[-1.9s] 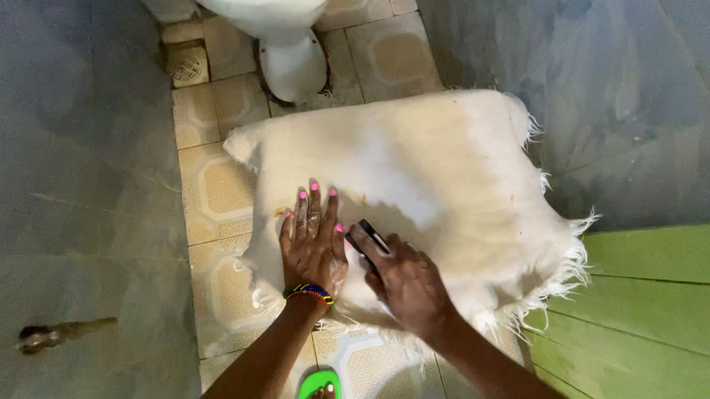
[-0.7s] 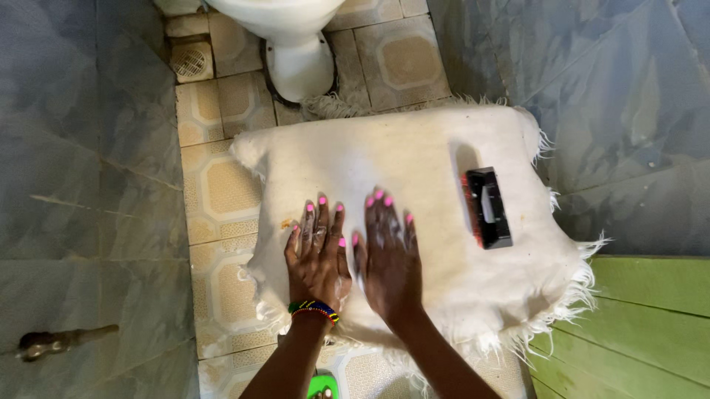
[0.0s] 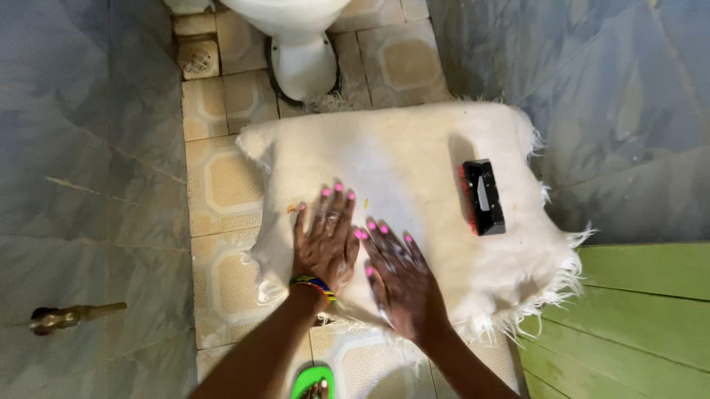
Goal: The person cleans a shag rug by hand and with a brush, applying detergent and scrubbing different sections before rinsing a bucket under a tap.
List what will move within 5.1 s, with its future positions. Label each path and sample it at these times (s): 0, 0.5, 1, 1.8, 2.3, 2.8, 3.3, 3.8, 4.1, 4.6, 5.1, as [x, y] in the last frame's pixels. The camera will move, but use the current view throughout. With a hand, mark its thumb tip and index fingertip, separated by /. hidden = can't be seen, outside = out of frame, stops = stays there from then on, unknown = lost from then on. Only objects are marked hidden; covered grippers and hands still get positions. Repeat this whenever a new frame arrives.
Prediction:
white basin with green pattern: hidden hidden outside outside outside outside outside [75, 225] [128, 193] [95, 224] [127, 237]
brass tap: [61, 318] [61, 318] [61, 318] [61, 318] [61, 318] [61, 318] [61, 318] [203, 199] [214, 198] [209, 208] [208, 212]
left hand: [356, 233]/[355, 196] [308, 333]/[316, 301] [284, 333]/[280, 350] [337, 362]/[344, 351] [348, 373]/[342, 357] [289, 339]/[284, 331] [236, 253]/[226, 232] [230, 215]/[223, 193] [236, 202]/[241, 201] [257, 226]/[252, 208] [223, 208]/[218, 203]
right hand: [372, 264]/[367, 227] [386, 335]/[392, 295] [285, 369]/[287, 355] outside outside outside [350, 362]/[404, 301] [313, 246]/[338, 180] [314, 233]/[338, 176] [294, 229]/[308, 171] [295, 224]/[317, 177]

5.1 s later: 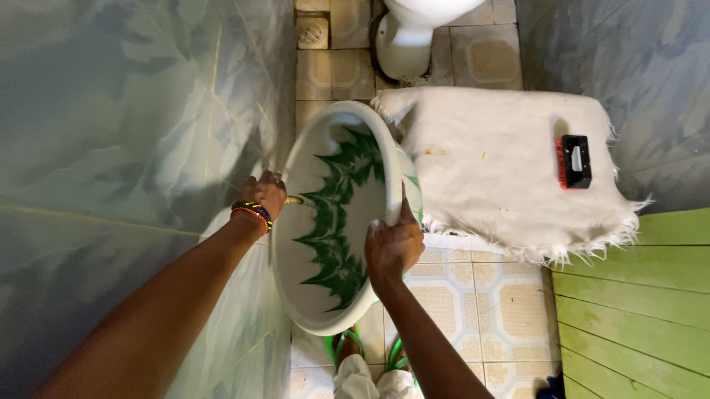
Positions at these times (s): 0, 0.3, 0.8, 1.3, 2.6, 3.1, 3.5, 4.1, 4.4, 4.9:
white basin with green pattern: [346, 216] [351, 219] [347, 218] [345, 222] [354, 217] [360, 215] [368, 222] [357, 227] stops
brass tap: [280, 198] [275, 200] [278, 198] [279, 203] [286, 204] [279, 203] [287, 212] [284, 220] [278, 221] [274, 222]
left hand: [280, 196]/[273, 190] [273, 199]/[270, 197] [273, 195]/[275, 198] [274, 201]/[273, 199] [279, 191]/[296, 202] [276, 183]/[275, 194] [284, 206]/[272, 205] [283, 219]/[281, 203] [277, 217]/[268, 218] [274, 211]/[272, 217]
right hand: [379, 222]/[405, 187] [376, 225]/[403, 191] [379, 222]/[408, 193] [384, 228]/[414, 202] [386, 219]/[414, 190] [378, 215]/[407, 187] [381, 219]/[409, 190] [389, 221]/[415, 195] [396, 226]/[420, 202] [398, 230]/[421, 203]

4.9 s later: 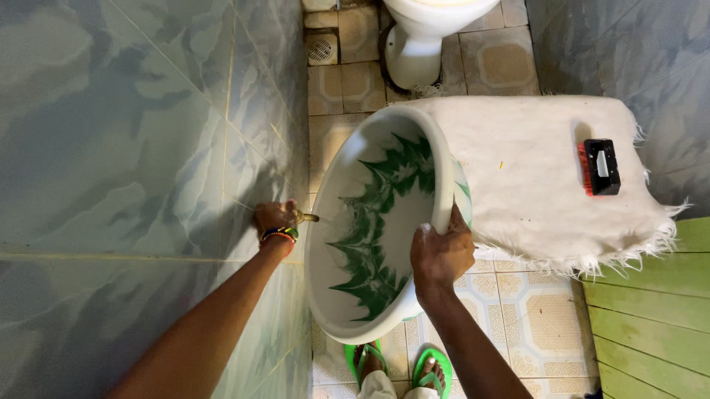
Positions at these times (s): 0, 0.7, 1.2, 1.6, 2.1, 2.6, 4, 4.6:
white basin with green pattern: [387, 223] [397, 224] [482, 247] [580, 265] [585, 255] [580, 230] [513, 350] outside
brass tap: [297, 216] [296, 219] [312, 269] [312, 269] [312, 269] [312, 269] [312, 269] hidden
left hand: [293, 203]/[291, 210] [289, 219]/[295, 210] [348, 250]/[334, 225] [387, 283]/[365, 270] [347, 299]/[330, 286] [374, 292]/[358, 277] [362, 315]/[353, 313] [383, 342]/[387, 320]
right hand: [426, 229]/[452, 201] [440, 236]/[462, 204] [595, 300]/[608, 259] outside [695, 289]/outside outside outside outside

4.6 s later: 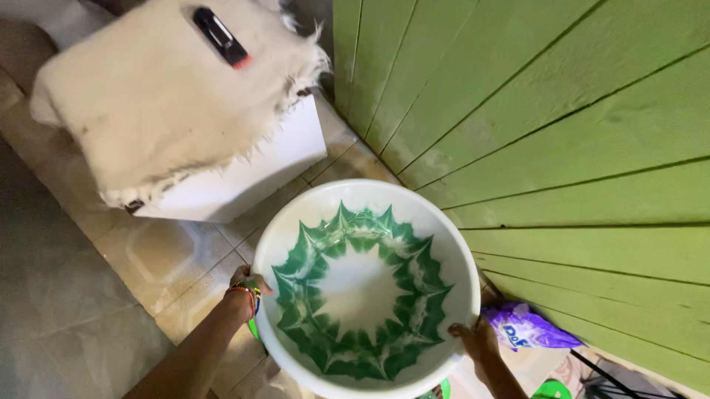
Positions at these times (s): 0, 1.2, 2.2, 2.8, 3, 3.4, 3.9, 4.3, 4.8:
white basin with green pattern: [364, 288] [308, 219] stops
purple detergent bag: [526, 328] [526, 328] [498, 363] [501, 357] [501, 366] [496, 361] [504, 360] [453, 350] [454, 343]
left hand: [275, 278]/[265, 263] [426, 346]/[426, 326] [468, 340]/[470, 345] [474, 346]/[477, 352] [466, 345]/[467, 349] [479, 352]/[477, 358] [464, 344]/[462, 348] [451, 317]/[449, 324] [423, 305]/[437, 326]
right hand: [455, 327]/[465, 315] [495, 345]/[497, 343] [496, 347]/[498, 348] [495, 343]/[494, 349] [499, 342]/[500, 345] [492, 363]/[486, 358] [515, 349]/[507, 346] [458, 337]/[458, 336] [447, 344]/[445, 350]

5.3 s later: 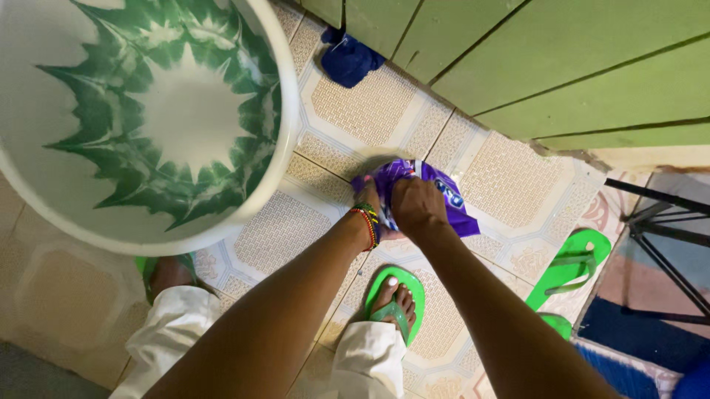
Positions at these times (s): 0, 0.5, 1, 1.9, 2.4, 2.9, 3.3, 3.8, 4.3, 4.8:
purple detergent bag: [413, 194] [455, 164] [458, 190] [465, 188] hidden hidden hidden hidden hidden hidden
left hand: [367, 176]/[404, 190] [404, 163]/[430, 178] [419, 157]/[432, 180] [318, 163]/[336, 171] outside outside outside outside outside outside
right hand: [396, 189]/[402, 199] [438, 177]/[443, 176] [477, 189]/[468, 177] [337, 120]/[322, 103] unknown

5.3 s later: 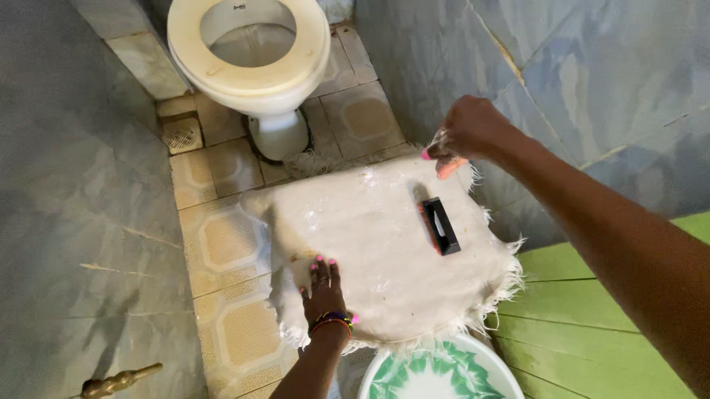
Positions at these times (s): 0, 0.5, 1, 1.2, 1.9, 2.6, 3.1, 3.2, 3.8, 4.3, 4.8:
white shag rug: [383, 249] [383, 249] [383, 249] [383, 249] [383, 249] [383, 249] [383, 249] [383, 249] [372, 263] [363, 238] [363, 238]
left hand: [356, 318]/[330, 257] [364, 315]/[333, 253] [362, 313]/[333, 250] [367, 311]/[335, 250] [334, 278]/[293, 253] [351, 318]/[288, 257] [327, 295]/[277, 275] [284, 273]/[257, 280] [266, 241]/[257, 238] [332, 212]/[313, 181] [378, 234]/[369, 199]
right hand: [436, 155]/[438, 153] [401, 225]/[400, 207] [397, 306]/[394, 274] [423, 305]/[436, 271] [362, 320]/[365, 281] [317, 271]/[314, 239] [313, 200]/[333, 171] [287, 195]/[309, 165] [359, 232]/[375, 202] [348, 195]/[364, 169] [417, 276]/[437, 255]

